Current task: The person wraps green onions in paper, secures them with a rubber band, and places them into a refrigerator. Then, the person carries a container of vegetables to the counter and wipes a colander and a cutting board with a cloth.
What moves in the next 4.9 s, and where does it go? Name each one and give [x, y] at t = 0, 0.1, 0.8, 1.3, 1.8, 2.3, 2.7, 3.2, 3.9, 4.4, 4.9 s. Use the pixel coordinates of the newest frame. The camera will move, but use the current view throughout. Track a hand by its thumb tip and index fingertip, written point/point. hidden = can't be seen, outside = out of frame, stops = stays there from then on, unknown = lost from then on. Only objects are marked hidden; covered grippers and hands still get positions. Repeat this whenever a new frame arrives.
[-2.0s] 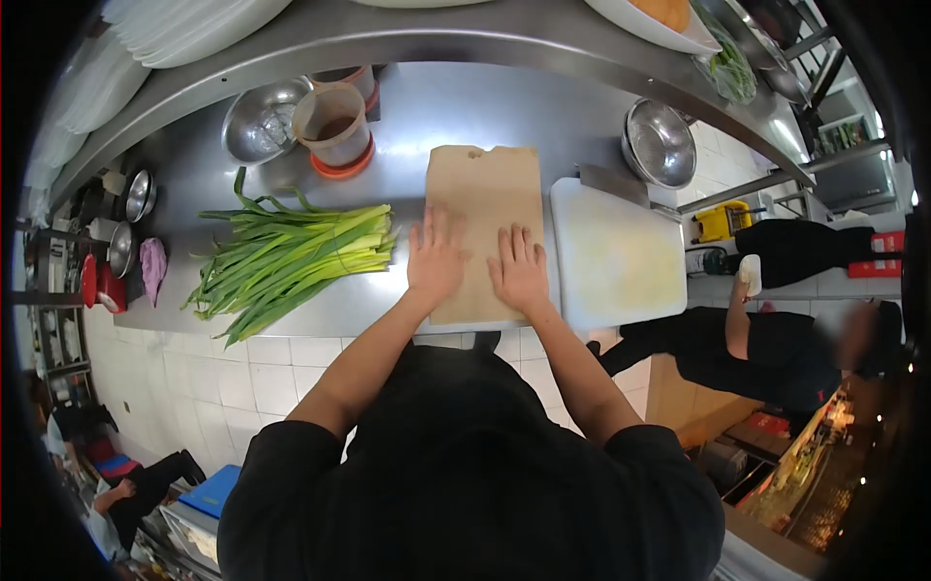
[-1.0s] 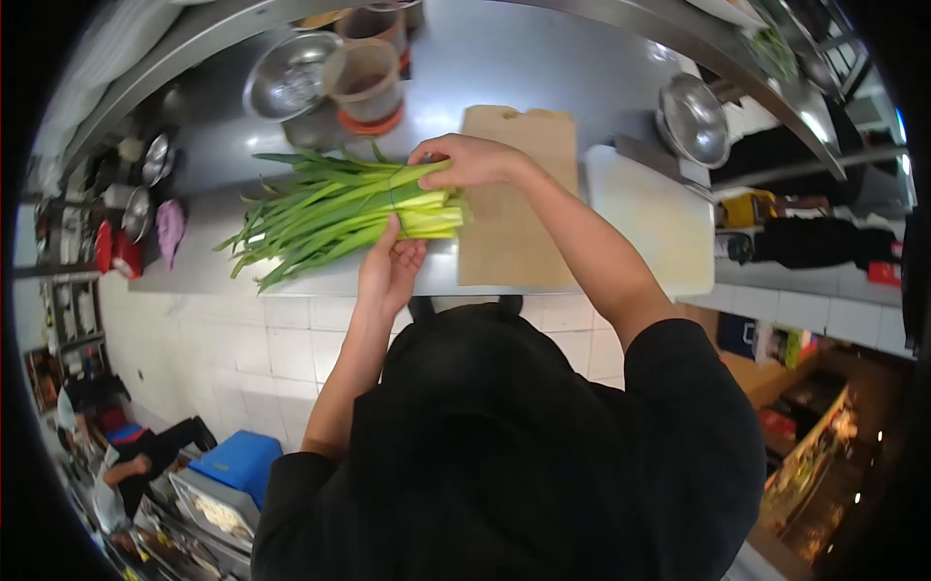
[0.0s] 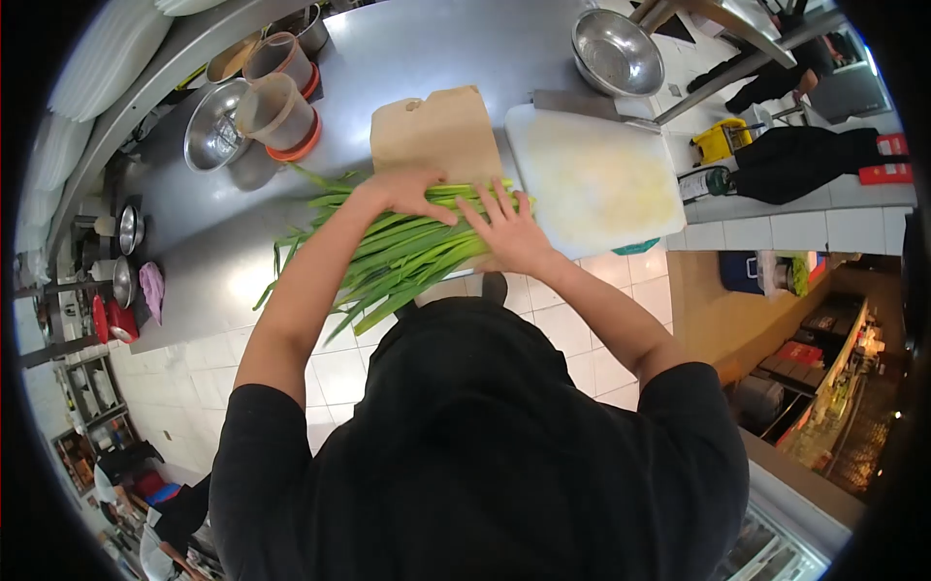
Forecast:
bunch of green onions: [400, 240] [397, 240] [385, 237] [371, 226] [339, 221] [344, 216] [322, 212] [309, 209] [309, 225] [315, 237] [307, 215]
brown paper sheet: [436, 160] [436, 160] [420, 165] [411, 161] [416, 163] [416, 170] [412, 164] [412, 160] [423, 187] [412, 190] [420, 190]
left hand: [450, 226]/[442, 185] [440, 231]/[433, 190] [443, 246]/[460, 177] [432, 233]/[439, 173] [415, 184]/[417, 155] [392, 164]/[403, 138] [422, 230]/[405, 168] [400, 214]/[401, 179] [401, 192]/[392, 162] [339, 222]/[351, 225] [356, 204]/[340, 220]
right hand: [485, 271]/[466, 206] [486, 264]/[470, 215] [493, 264]/[494, 260] [475, 230]/[478, 215] [455, 206]/[423, 158] [451, 201]/[427, 181] [451, 202]/[429, 172] [425, 203]/[395, 164] [431, 230]/[413, 203] stops

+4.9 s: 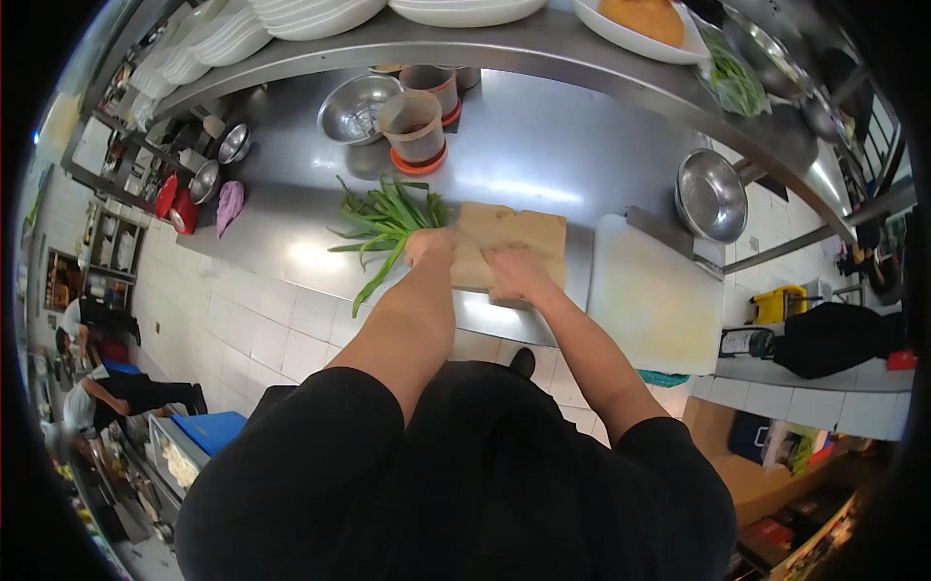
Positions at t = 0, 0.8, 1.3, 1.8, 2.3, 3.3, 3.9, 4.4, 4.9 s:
bunch of green onions: [404, 225] [413, 229] [425, 213] [520, 243] [557, 263] [523, 274] [525, 268] [526, 256] [533, 252]
brown paper sheet: [506, 251] [501, 250] [503, 251] [511, 268] [521, 267] [529, 276] [525, 268] [526, 256] [533, 252]
left hand: [448, 237]/[426, 243] [439, 237]/[439, 230] [454, 238]/[448, 224] [476, 282]/[490, 241] [483, 297]/[506, 274] [483, 291]/[508, 250] [485, 266]/[522, 244] [498, 268]/[526, 249] [506, 254]/[504, 254]
right hand: [497, 290]/[495, 261] [497, 292]/[471, 245] [496, 291]/[473, 246] [486, 301]/[500, 294] [471, 276]/[490, 225] [501, 292]/[519, 263] [521, 291]/[538, 251] [525, 283]/[542, 246] [531, 273]/[542, 246]

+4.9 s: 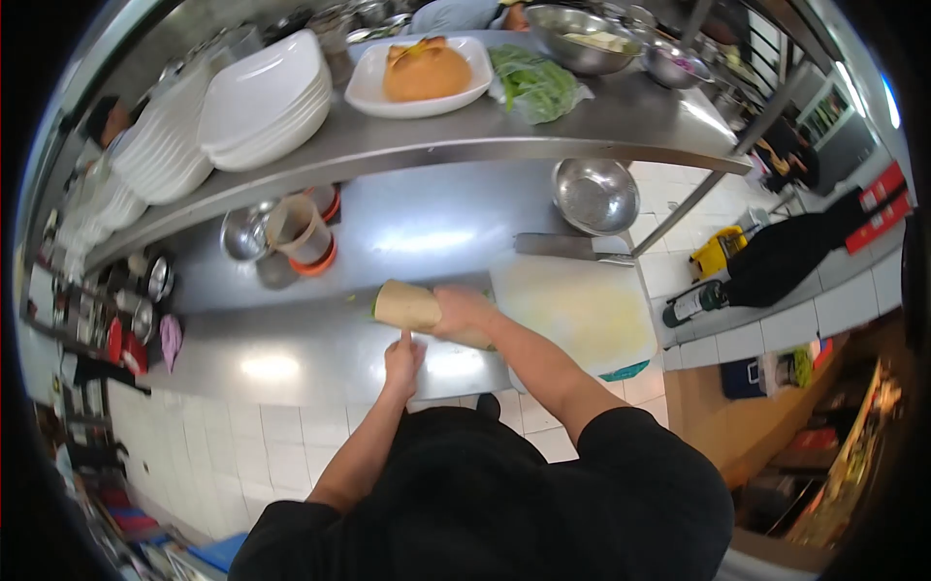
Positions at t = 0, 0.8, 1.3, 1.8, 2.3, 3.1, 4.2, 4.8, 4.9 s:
bunch of green onions: [432, 314] [429, 469] [449, 472] [473, 465] [464, 466] [551, 493] [717, 244] [711, 172] [724, 158]
brown paper sheet: [432, 314] [429, 469] [449, 472] [473, 465] [464, 466] [552, 495] [718, 245] [711, 172] [724, 158]
left hand: [408, 324]/[409, 323] [407, 463]/[421, 444] [442, 471]/[444, 464] [462, 465]/[469, 459] [453, 466]/[459, 458] [540, 502]/[559, 459] [725, 257]/[714, 238] [716, 168]/[709, 167] [729, 154]/[723, 154]
right hand: [436, 333]/[440, 304] [432, 477]/[425, 464] [448, 434]/[451, 429] [445, 251]/[447, 242] [445, 258]/[453, 254] [573, 444]/[573, 443] [749, 220]/[735, 211] [743, 158]/[743, 162] [746, 143]/[746, 148]

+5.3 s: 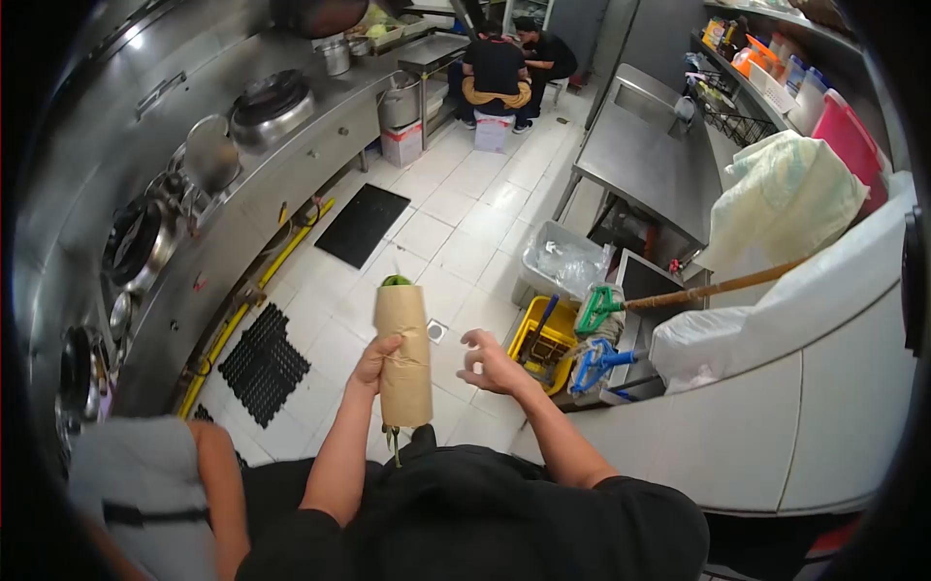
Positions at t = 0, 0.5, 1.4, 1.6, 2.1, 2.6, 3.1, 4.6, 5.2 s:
bunch of green onions: [403, 356] [468, 185] [469, 83] [486, 70] [527, 68] [544, 70] [558, 61] [575, 42] [584, 43]
brown paper sheet: [403, 356] [468, 186] [469, 83] [485, 70] [527, 68] [546, 71] [558, 61] [576, 43] [584, 43]
thin rubber band: hidden hidden hidden [504, 72] hidden hidden hidden hidden [593, 45]
left hand: [393, 339]/[410, 334] [458, 174]/[494, 181] [469, 69]/[478, 82] [489, 63]/[497, 74] [525, 71]/[533, 73] [547, 72]/[555, 74] [562, 58]/[569, 64] [580, 46]/[586, 42] [588, 45]/[589, 41]
right hand: [464, 376]/[475, 376] [526, 179]/[545, 189] [479, 74]/[482, 80] [538, 75]/[523, 69] [544, 64]/[540, 68] [565, 69]/[569, 73] [584, 66]/[581, 68] [591, 40]/[590, 42] [594, 45]/[594, 47]

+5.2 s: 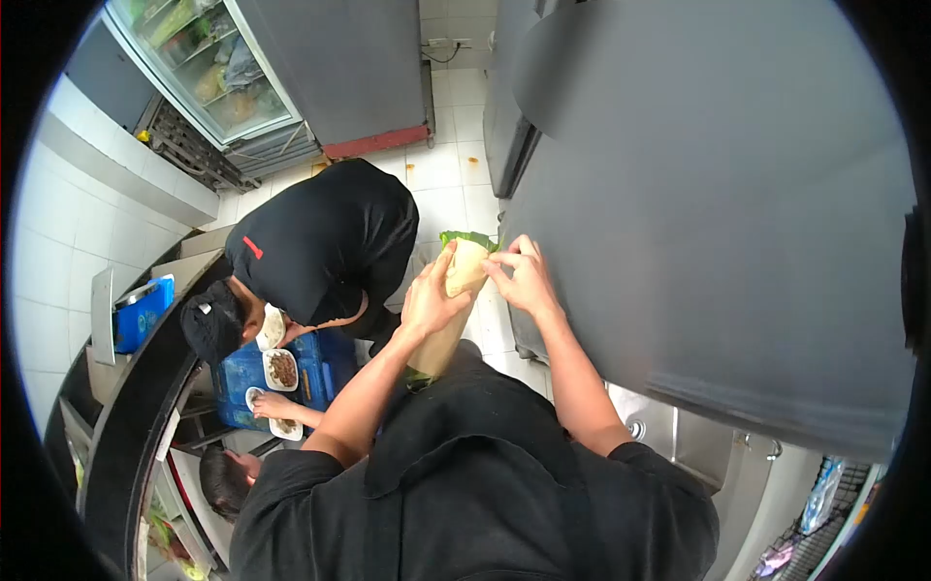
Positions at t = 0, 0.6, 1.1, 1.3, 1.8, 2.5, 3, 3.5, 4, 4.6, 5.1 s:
bunch of green onions: [447, 305] [389, 170] [325, 125] [305, 110] [245, 86] [206, 94] [228, 129] [226, 74] [206, 35] [204, 39] [218, 78]
brown paper sheet: [447, 305] [389, 170] [325, 125] [305, 110] [245, 86] [206, 94] [228, 129] [226, 74] [207, 36] [204, 39] [217, 78]
thin rubber band: [482, 266] [392, 149] [321, 107] [299, 95] [229, 84] hidden hidden hidden hidden [196, 37] [210, 77]
glass refrigerator door: [204, 62] [204, 62] [204, 62] [204, 62] [204, 62] [204, 62] [191, 1] [179, 15] [147, 46] [147, 46] [141, 63]
left hand: [468, 296]/[453, 240] [399, 149]/[371, 127] [329, 108]/[293, 117] [299, 96]/[264, 129] [245, 74]/[222, 105] [190, 97]/[197, 99] [209, 138]/[218, 134] [219, 70]/[218, 80] [201, 27]/[199, 37] [184, 35]/[163, 46] [156, 69]/[136, 81]
right hand: [486, 268]/[491, 263] [394, 151]/[401, 160] [326, 104]/[330, 110] [303, 86]/[308, 92] [256, 78]/[251, 82] [208, 52]/[202, 52] outside [209, 1]/outside [231, 22]/[223, 30] [220, 25]/[212, 37] [229, 65]/[228, 73]

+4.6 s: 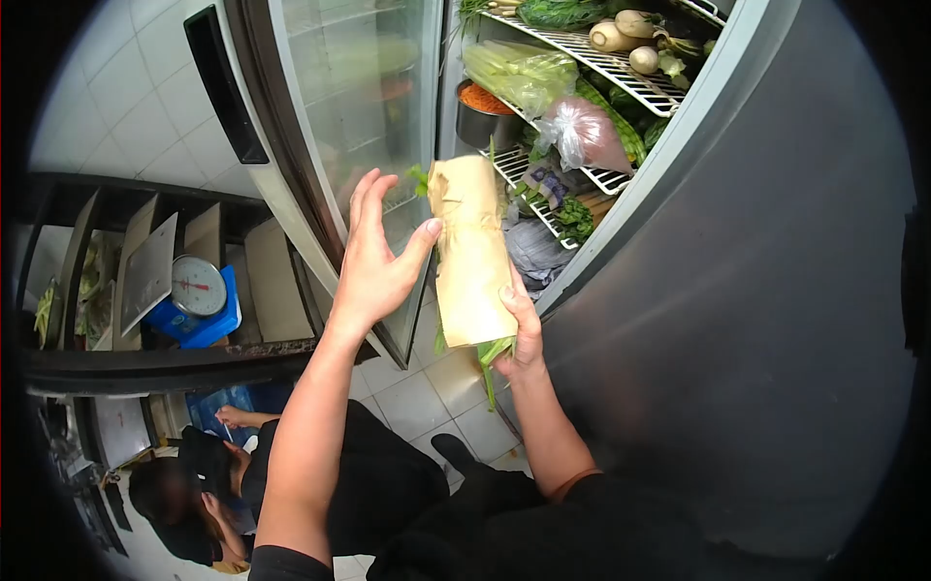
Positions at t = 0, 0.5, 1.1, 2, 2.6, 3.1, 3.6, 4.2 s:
bunch of green onions: [471, 254] [445, 291] [470, 177] [471, 174] [516, 201] [480, 191] stops
brown paper sheet: [471, 254] [445, 288] [472, 171] [473, 167] [507, 184] [480, 186] [474, 197] [479, 187]
thin rubber band: [468, 222] [443, 269] hidden hidden hidden hidden hidden hidden
glass refrigerator door: [349, 138] [326, 157] [298, 176] [311, 201] [307, 193] [299, 187] [303, 182] [286, 172]
left hand: [433, 226]/[390, 177] [332, 222]/[270, 218] [319, 228]/[277, 218] [299, 228]/[254, 230] [298, 229]/[265, 228] [300, 231]/[271, 224] [304, 228]/[273, 222] [303, 227]/[255, 217]
right hand: [506, 291]/[492, 252] [468, 312]/[468, 291] [482, 168]/[510, 171] [484, 167]/[506, 163] [545, 190]/[551, 191] [498, 190]/[513, 183] [489, 190]/[487, 177] [473, 193]/[492, 176]

